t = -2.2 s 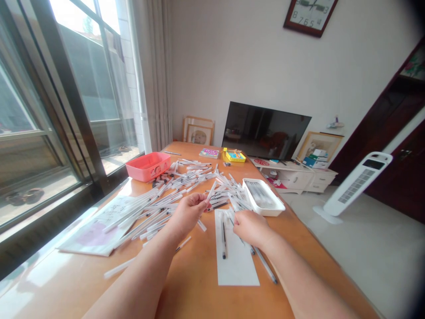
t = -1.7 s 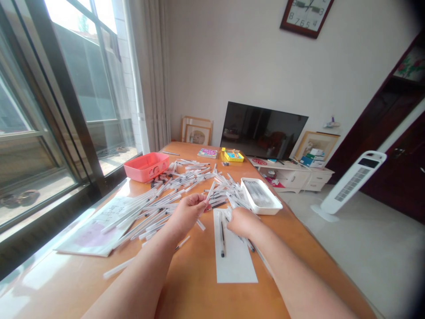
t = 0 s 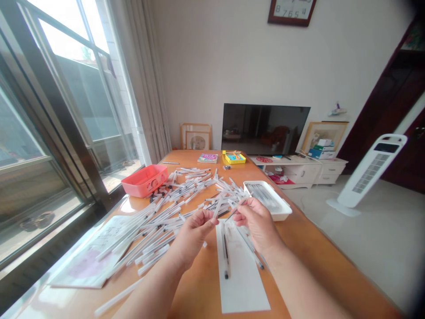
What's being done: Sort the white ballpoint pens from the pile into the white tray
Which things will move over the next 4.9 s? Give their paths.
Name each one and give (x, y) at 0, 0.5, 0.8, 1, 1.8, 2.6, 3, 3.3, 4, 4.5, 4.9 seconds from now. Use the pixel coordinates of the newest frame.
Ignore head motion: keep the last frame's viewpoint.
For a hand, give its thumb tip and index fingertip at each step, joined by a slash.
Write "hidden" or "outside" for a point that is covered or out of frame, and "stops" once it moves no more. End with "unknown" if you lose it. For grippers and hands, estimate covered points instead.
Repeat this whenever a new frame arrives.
white ballpoint pen: (216, 211) (223, 215) (224, 217) (224, 218) (224, 221) (224, 221) (222, 224) (212, 218) (173, 204) stops
thin pen refill: (232, 215) (252, 196) (249, 201) (248, 201) (243, 206) (234, 211) hidden hidden hidden hidden hidden
left hand: (219, 219)/(218, 222) (224, 223)/(220, 226) (224, 225)/(221, 229) (223, 226)/(220, 230) (223, 228)/(220, 231) (224, 229)/(222, 232) (223, 230)/(223, 232) (215, 222)/(214, 225) (176, 201)/(178, 203) (177, 203)/(178, 205) (178, 205)/(180, 206)
right hand: (239, 206)/(241, 207) (259, 194)/(259, 196) (252, 197)/(252, 199) (251, 198)/(252, 202) (252, 198)/(252, 200) (245, 202)/(242, 200) (229, 214)/(226, 213) (224, 219)/(219, 210) (225, 224)/(219, 225) (203, 225)/(199, 228) (200, 229)/(198, 233)

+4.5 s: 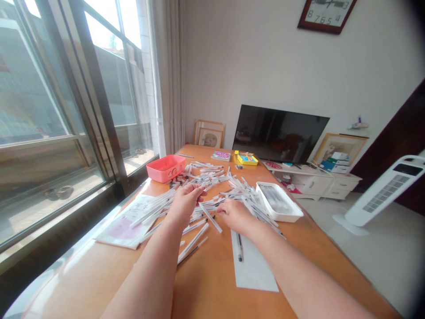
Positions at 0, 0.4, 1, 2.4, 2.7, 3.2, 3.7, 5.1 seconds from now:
white ballpoint pen: (203, 189) (204, 189) (232, 202) (235, 206) (235, 207) (236, 210) stops
left hand: (206, 187)/(205, 191) (207, 190)/(207, 192) (234, 205)/(233, 211) (237, 208)/(236, 214) (237, 210)/(236, 214) (239, 214)/(236, 216) stops
right hand: (223, 212)/(218, 214) (219, 215)/(216, 219) (247, 200)/(246, 199) (244, 203)/(241, 202) (243, 205)/(240, 203) (242, 206)/(243, 211) (246, 202)/(247, 216) (243, 206)/(245, 215)

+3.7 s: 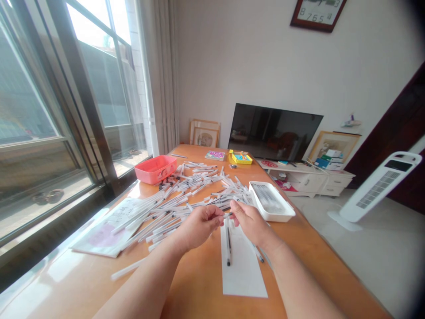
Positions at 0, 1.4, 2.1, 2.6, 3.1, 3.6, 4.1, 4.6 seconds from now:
white ballpoint pen: (225, 214) (224, 214) (225, 213) (226, 213) (225, 208) (201, 199) (200, 200) (197, 195)
left hand: (226, 220)/(224, 223) (225, 219)/(223, 222) (228, 220)/(223, 222) (227, 218)/(224, 226) (226, 215)/(221, 219) (208, 199)/(205, 201) (206, 198)/(203, 200) (201, 195)/(194, 198)
right hand: (232, 204)/(234, 219) (229, 209)/(232, 218) (229, 207)/(232, 216) (232, 202)/(233, 211) (237, 199)/(235, 208) (233, 224)/(229, 224) (237, 227)/(234, 223) (230, 208)/(230, 209)

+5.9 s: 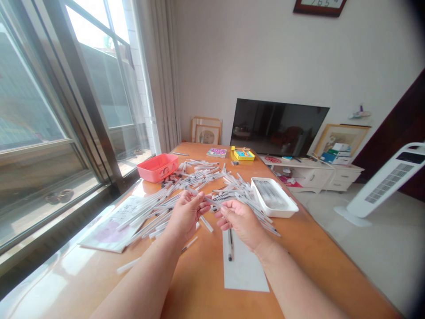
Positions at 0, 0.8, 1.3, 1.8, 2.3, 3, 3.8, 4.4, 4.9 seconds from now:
white ballpoint pen: (203, 198) (203, 199) (206, 198) (208, 197) (212, 198) (218, 192) (270, 190) hidden hidden
left hand: (206, 193)/(198, 197) (208, 194)/(200, 198) (209, 193)/(202, 197) (207, 192)/(200, 197) (206, 191)/(201, 194) (202, 189)/(200, 186) (201, 190)/(199, 190) stops
right hand: (222, 206)/(220, 209) (222, 205)/(220, 207) (223, 205)/(220, 208) (230, 202)/(226, 203) (230, 203)/(228, 205) (240, 197)/(238, 199) (279, 197)/(277, 198) (286, 204)/(282, 198) (283, 200)/(278, 198)

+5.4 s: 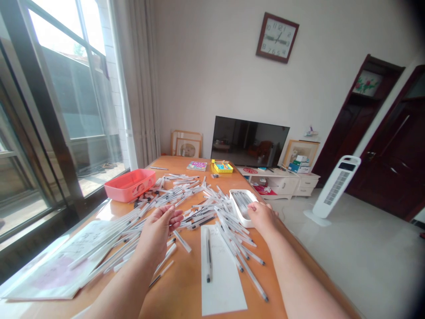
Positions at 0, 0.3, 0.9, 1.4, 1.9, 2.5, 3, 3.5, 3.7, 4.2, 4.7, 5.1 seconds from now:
thin pen refill: (246, 206) (250, 202) (227, 205) (221, 220) (218, 225) (215, 229) (214, 225) (214, 224) (212, 221) (218, 219) (222, 217) (222, 217)
bunch of white pen barrels: (104, 241) (104, 241) (104, 241) (104, 241) (104, 241) (104, 241) (104, 241) (104, 241) (104, 241) (104, 241) (102, 248) (100, 253)
left hand: (178, 207)/(175, 208) (175, 206)/(173, 208) (163, 205)/(160, 206) (161, 209)/(158, 207) (181, 225)/(185, 223) (179, 219)/(181, 217) (190, 218)/(192, 219) (197, 217)/(198, 221) (206, 220)/(207, 223) (214, 223)/(216, 225) (156, 209)/(156, 208) (134, 222)/(121, 225)
right hand: (253, 210)/(249, 209) (255, 205)/(252, 205) (231, 206)/(229, 210) (225, 220)/(224, 226) (223, 230)/(222, 233) (221, 233)/(218, 231) (218, 226)/(218, 228) (218, 225)/(218, 229) (218, 222)/(217, 220) (222, 213)/(219, 217) (227, 211)/(224, 216) (228, 211)/(225, 215)

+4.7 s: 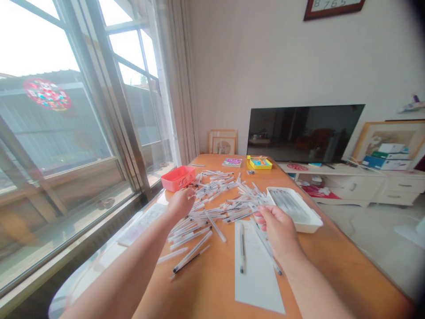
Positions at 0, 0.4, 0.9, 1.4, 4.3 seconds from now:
bunch of white pen barrels: (161, 222) (159, 225) (164, 222) (167, 220) (206, 192)
left hand: (195, 198)/(195, 197) (180, 207)/(171, 208) (182, 208)/(176, 205) (183, 208)/(180, 205) (208, 204)/(210, 204)
right hand: (261, 206)/(258, 211) (262, 206)/(259, 211) (262, 206)/(260, 210) (263, 205)/(260, 209) (271, 203)/(267, 206)

